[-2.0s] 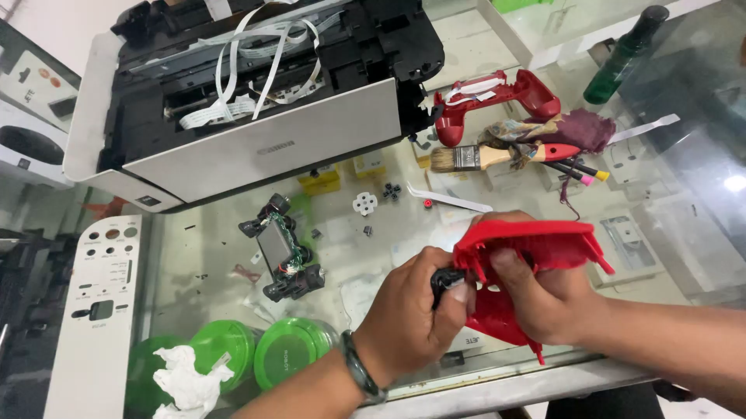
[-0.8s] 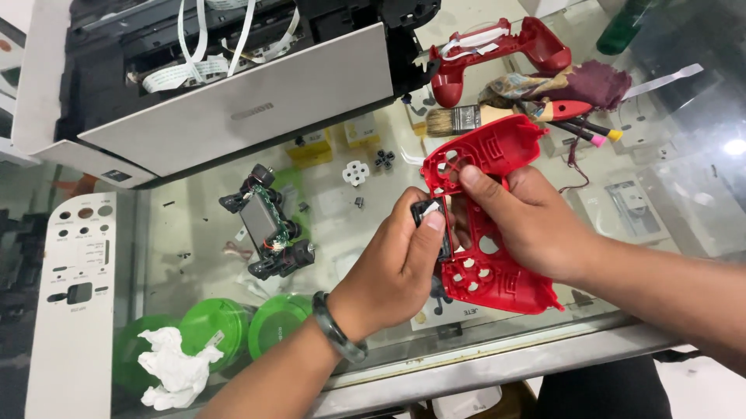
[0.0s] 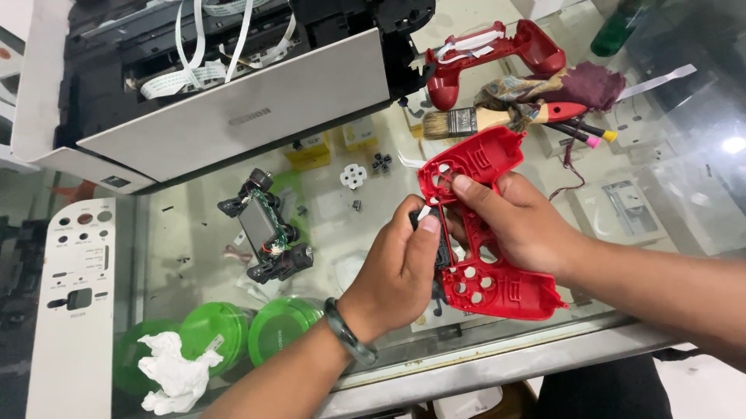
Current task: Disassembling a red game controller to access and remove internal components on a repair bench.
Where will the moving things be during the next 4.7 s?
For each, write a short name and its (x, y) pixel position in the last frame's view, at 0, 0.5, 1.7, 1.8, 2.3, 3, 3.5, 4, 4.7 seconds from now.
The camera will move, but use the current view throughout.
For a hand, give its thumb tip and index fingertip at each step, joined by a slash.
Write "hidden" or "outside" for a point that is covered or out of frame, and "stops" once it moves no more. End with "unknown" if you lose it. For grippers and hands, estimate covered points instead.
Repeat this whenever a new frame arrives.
red controller front shell: (478, 228) (451, 196) (417, 176) (418, 176) (418, 142) (448, 188) (457, 250) (447, 258) (453, 264)
black controller touchpad: (434, 235) (406, 216) (405, 229) (405, 228) (423, 188) (394, 212) (422, 218) (425, 219) (426, 223)
left hand: (425, 215)/(445, 232) (398, 203)/(406, 205) (380, 188)/(394, 189) (370, 188)/(395, 195) (445, 226)/(433, 229) (412, 218)/(408, 191) (429, 226)/(446, 182) (413, 217)/(441, 189) (425, 228)/(445, 196)
right hand: (454, 183)/(451, 220) (524, 142)/(443, 145) (441, 228)/(436, 244) (443, 228)/(449, 251) (470, 161)/(480, 177) (470, 191)/(496, 164) (475, 217)/(479, 202) (467, 211)/(497, 212) (477, 209)/(495, 231)

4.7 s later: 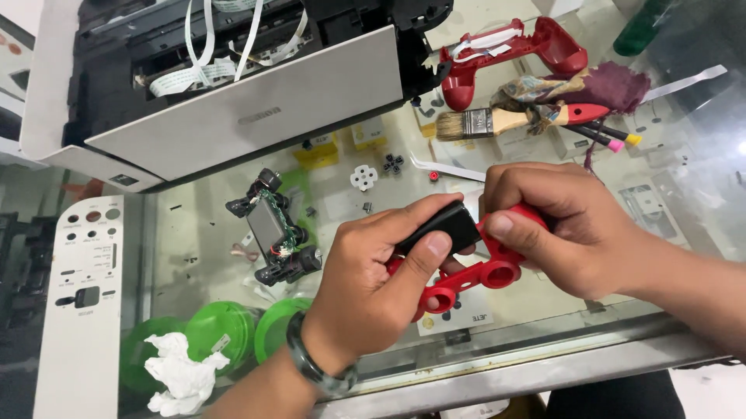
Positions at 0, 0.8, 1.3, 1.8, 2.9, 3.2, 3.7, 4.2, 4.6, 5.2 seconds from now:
red controller front shell: (469, 274) (475, 280) (467, 223) (437, 158) (442, 183) (416, 162) (446, 183) (469, 190) (466, 186) (435, 164)
black controller touchpad: (441, 230) (452, 241) (472, 173) (465, 199) (495, 201) (494, 175) (472, 202) (470, 216) (479, 206) (482, 183)
left hand: (440, 237)/(460, 202) (443, 241)/(468, 205) (385, 204)/(387, 134) (351, 174)/(412, 154) (431, 214)/(434, 185) (408, 195)/(403, 168) (432, 210)/(424, 183) (428, 239)/(445, 191) (434, 231)/(441, 199) (424, 197)/(426, 188)
right hand: (495, 217)/(513, 239) (505, 219)/(518, 237) (550, 177)/(549, 194) (515, 175)/(510, 150) (495, 195)/(490, 213) (498, 170)/(484, 187) (482, 194)/(469, 207) (476, 198)/(464, 212) (473, 198)/(468, 195) (472, 193)/(473, 170)

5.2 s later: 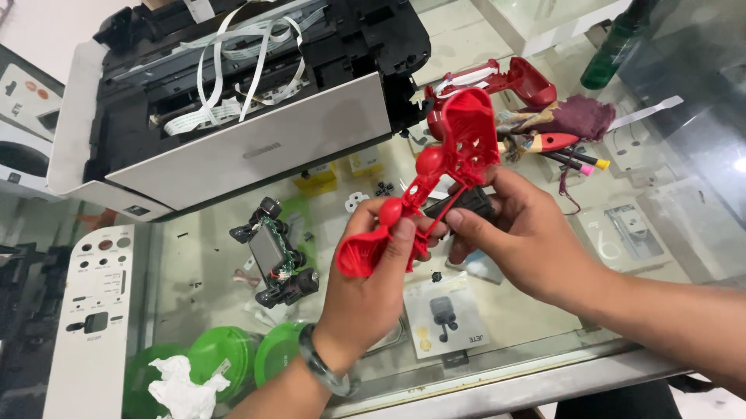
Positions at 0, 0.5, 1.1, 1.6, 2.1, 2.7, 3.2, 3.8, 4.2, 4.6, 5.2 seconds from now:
red controller front shell: (416, 192) (440, 199) (421, 187) (427, 194) (429, 200) (431, 205) (432, 203) (435, 203) (433, 201) (434, 201) (445, 199)
black controller touchpad: (462, 207) (470, 204) (455, 209) (452, 217) (452, 221) (452, 225) (453, 224) (456, 227) (453, 226) (455, 224) (467, 221)
left hand: (406, 222)/(410, 213) (419, 238)/(421, 209) (405, 213)/(415, 200) (405, 217)/(413, 209) (404, 218)/(418, 210) (408, 224)/(422, 210) (409, 225)/(423, 214) (413, 231)/(424, 216) (411, 227)/(422, 215) (427, 237)/(422, 219) (439, 237)/(437, 220)
right hand: (453, 217)/(454, 195) (454, 212)/(453, 209) (458, 219)/(440, 198) (456, 241)/(437, 232) (454, 245)/(436, 235) (452, 245)/(442, 256) (458, 246)/(440, 250) (497, 203)/(443, 249) (483, 218)/(443, 239) (468, 213)/(451, 240) (469, 206)/(470, 231)

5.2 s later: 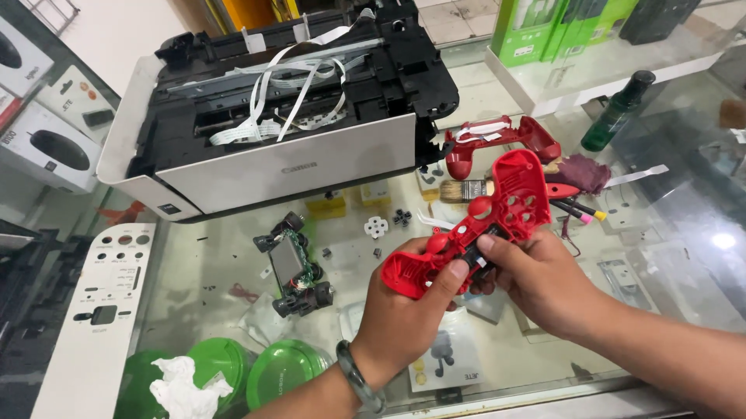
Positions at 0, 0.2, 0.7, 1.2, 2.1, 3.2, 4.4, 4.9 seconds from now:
red controller front shell: (463, 232) (457, 234) (462, 231) (454, 261) (430, 251) (427, 251) (427, 265) (421, 257)
black controller touchpad: (481, 254) (476, 257) (477, 253) (476, 276) (460, 260) (457, 262) (464, 272) (466, 267)
left hand: (458, 264)/(455, 250) (448, 259)/(449, 253) (463, 269)/(462, 249) (456, 271)/(468, 250) (437, 260)/(443, 230) (433, 258)/(439, 231) (445, 260)/(454, 256) (444, 259)/(456, 242)
right hand: (483, 241)/(482, 264) (476, 244)/(466, 272) (486, 237)/(481, 270) (468, 256)/(488, 284) (475, 256)/(445, 244) (471, 261)/(442, 246) (460, 288)/(443, 248) (459, 286)/(455, 244)

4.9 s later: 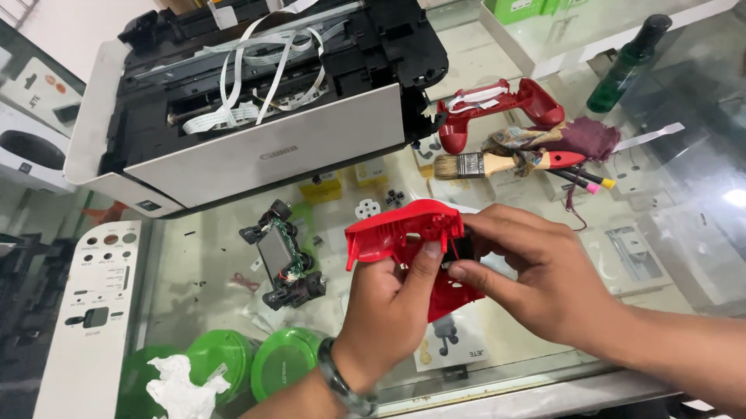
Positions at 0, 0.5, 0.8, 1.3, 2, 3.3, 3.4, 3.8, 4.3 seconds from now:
red controller front shell: (410, 242) (410, 257) (427, 323) (428, 347) (436, 317) (413, 249) (413, 254) (401, 257) (423, 321)
black controller touchpad: (460, 249) (470, 262) (478, 296) (480, 313) (491, 356) (459, 260) (450, 253) (430, 240) (462, 333)
left hand: (435, 243)/(448, 223) (431, 259)/(447, 243) (450, 313)/(456, 285) (448, 322)/(460, 312) (490, 404)/(502, 409) (419, 229)/(429, 215) (413, 225)/(421, 206) (392, 213)/(395, 200) (458, 272)/(457, 293)
right hand: (453, 270)/(447, 225) (461, 285)/(454, 236) (488, 289)/(472, 275) (492, 308)/(473, 289) (522, 399)/(487, 347) (473, 240)/(447, 257) (470, 236)/(442, 259) (464, 246)/(427, 254) (491, 295)/(448, 269)

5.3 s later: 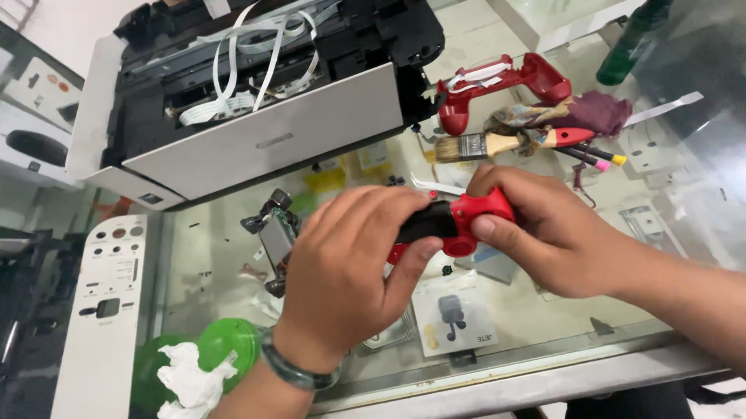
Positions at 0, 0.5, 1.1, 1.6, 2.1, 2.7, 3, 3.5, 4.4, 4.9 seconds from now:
red controller front shell: (464, 223) (481, 263) (477, 252) (471, 265) (460, 266) (345, 198) (396, 213) (393, 208) (461, 217) (457, 225)
black controller touchpad: (424, 223) (442, 267) (437, 258) (440, 273) (425, 270) (315, 196) (358, 214) (359, 210) (422, 247) (420, 245)
flat metal pry tool: (661, 109) (661, 109) (661, 109) (661, 109) (661, 109) (636, 117) (628, 120) (615, 155) (565, 285) (540, 216)
left hand: (436, 238)/(427, 202) (478, 278)/(437, 258) (470, 262)/(439, 248) (466, 285)/(460, 268) (462, 284)/(440, 274) (306, 176)/(327, 160) (346, 196)/(373, 157) (339, 189)/(377, 168) (443, 253)/(445, 203) (438, 250)/(441, 201)
right hand: (481, 222)/(480, 226) (495, 255)/(519, 261) (492, 242)/(514, 252) (485, 268)/(506, 268) (469, 282)/(494, 274) (672, 96)/(633, 83) (645, 117)/(643, 120) outside/(742, 90) (535, 279)/(526, 254) (581, 226)/(535, 210)

